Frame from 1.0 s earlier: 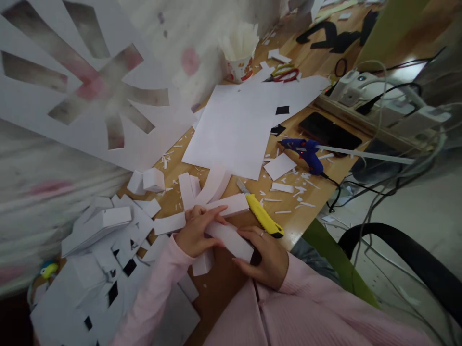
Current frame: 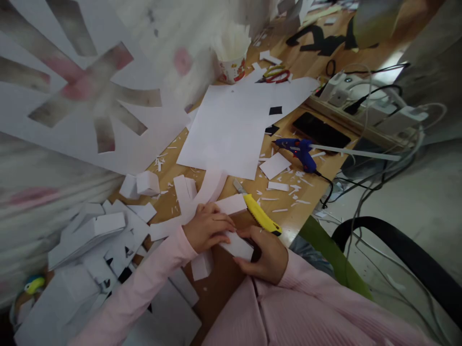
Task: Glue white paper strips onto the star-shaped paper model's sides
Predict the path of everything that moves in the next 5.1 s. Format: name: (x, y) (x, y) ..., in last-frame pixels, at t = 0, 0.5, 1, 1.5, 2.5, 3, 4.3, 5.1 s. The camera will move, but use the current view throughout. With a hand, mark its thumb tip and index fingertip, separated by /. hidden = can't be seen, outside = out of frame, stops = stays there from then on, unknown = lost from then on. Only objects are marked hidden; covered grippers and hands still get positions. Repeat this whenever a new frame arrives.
left hand: (233, 243)/(235, 232) (231, 247)/(234, 231) (231, 248)/(234, 232) (232, 246)/(233, 232) (231, 248)/(238, 238) (215, 221)/(218, 218) (223, 228)/(216, 225) (221, 228)/(216, 221)
right hand: (237, 258)/(237, 237) (237, 255)/(236, 239) (239, 265)/(240, 239) (245, 266)/(244, 244) (245, 250)/(252, 253) (246, 246)/(255, 253) (214, 240)/(219, 230) (213, 242)/(221, 231)

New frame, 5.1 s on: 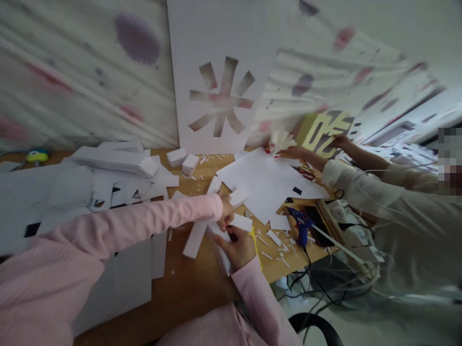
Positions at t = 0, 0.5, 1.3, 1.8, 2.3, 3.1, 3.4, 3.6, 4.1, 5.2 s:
white star-shaped paper model: (211, 219) (213, 222) (214, 223) (212, 216) (208, 220) (202, 227) (211, 235) (221, 239) (202, 236) (202, 238)
blue hot glue gun: (301, 221) (301, 221) (301, 221) (301, 221) (301, 221) (301, 221) (323, 242) (295, 263) (259, 264) (254, 251)
left hand: (225, 231)/(223, 224) (223, 233)/(222, 228) (235, 217)/(229, 212) (205, 207)/(205, 197) unknown
right hand: (215, 236)/(221, 234) (216, 238)/(222, 238) (247, 237)/(240, 244) unknown

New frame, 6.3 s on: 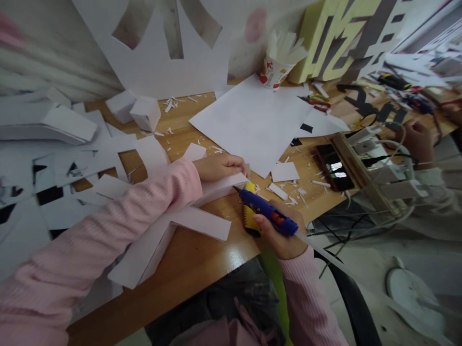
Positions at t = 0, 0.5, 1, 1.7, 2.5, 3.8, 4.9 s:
blue hot glue gun: (268, 210) (264, 211) (268, 211) (264, 213) (259, 215) (276, 210) (262, 226)

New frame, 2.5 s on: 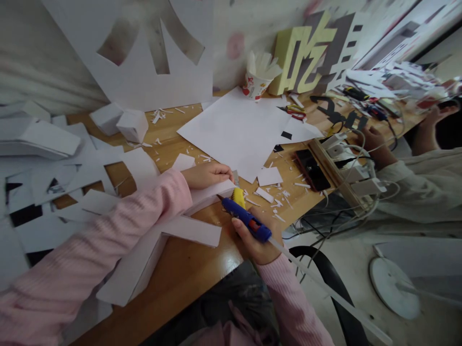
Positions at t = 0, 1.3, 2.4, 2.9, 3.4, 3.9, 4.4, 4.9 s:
blue hot glue gun: (245, 218) (259, 212) (247, 227) (227, 225) (233, 220) (236, 218) (241, 215) (241, 218)
right hand: (232, 219)/(245, 229) (246, 211)/(256, 223) (234, 233)/(242, 233) (213, 234)/(230, 233) (218, 228)/(236, 229) (220, 223)/(240, 227) (227, 221)/(245, 225) (228, 224)/(243, 225)

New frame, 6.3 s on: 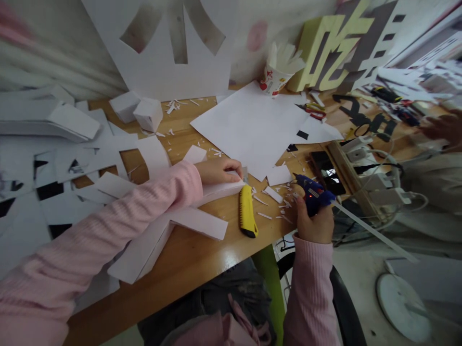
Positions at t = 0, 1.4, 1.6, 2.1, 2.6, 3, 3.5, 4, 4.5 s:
white star-shaped paper model: (175, 211) (176, 209) (176, 211) (174, 207) (177, 204) (176, 202) (176, 203) (172, 206) (173, 209)
blue hot glue gun: (313, 193) (320, 180) stops
left hand: (240, 180)/(241, 182) (239, 180)/(242, 177) (240, 180)/(242, 173) (234, 189)/(231, 150) (209, 195)/(225, 151) (210, 197)/(217, 151) (210, 197)/(218, 152) (242, 162)/(239, 144) (252, 174)/(254, 160)
right hand: (298, 196)/(311, 193) (287, 197)/(290, 193) (247, 178)/(248, 171) (230, 199)/(244, 153) (228, 197)/(232, 169) (225, 197)/(228, 174) stops

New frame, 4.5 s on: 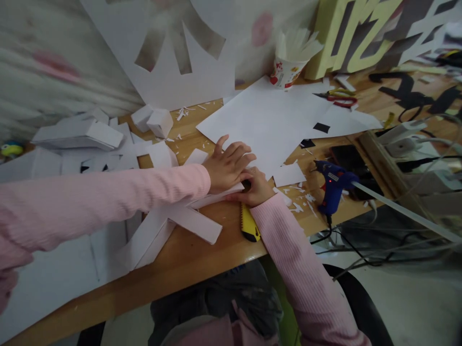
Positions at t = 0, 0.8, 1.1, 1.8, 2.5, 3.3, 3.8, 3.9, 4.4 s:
left hand: (251, 174)/(254, 160) (241, 167)/(247, 163) (242, 166)/(244, 166) (243, 165)/(242, 166) (243, 164)/(241, 166) (240, 166)/(241, 166) (239, 165)/(239, 167) stops
right hand: (224, 200)/(231, 178) (225, 199)/(237, 185) (225, 198)/(235, 184) (225, 198)/(238, 185) (224, 199)/(237, 186) (289, 184)/(281, 171) (360, 196)/(354, 211) (336, 196)/(308, 185) (292, 184)/(309, 170)

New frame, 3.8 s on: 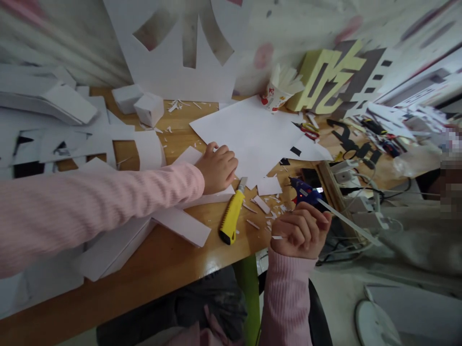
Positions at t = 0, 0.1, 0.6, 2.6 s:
right hand: (329, 209)/(327, 220) (321, 207)/(300, 196) (284, 194)/(298, 184) (322, 202)/(348, 192)

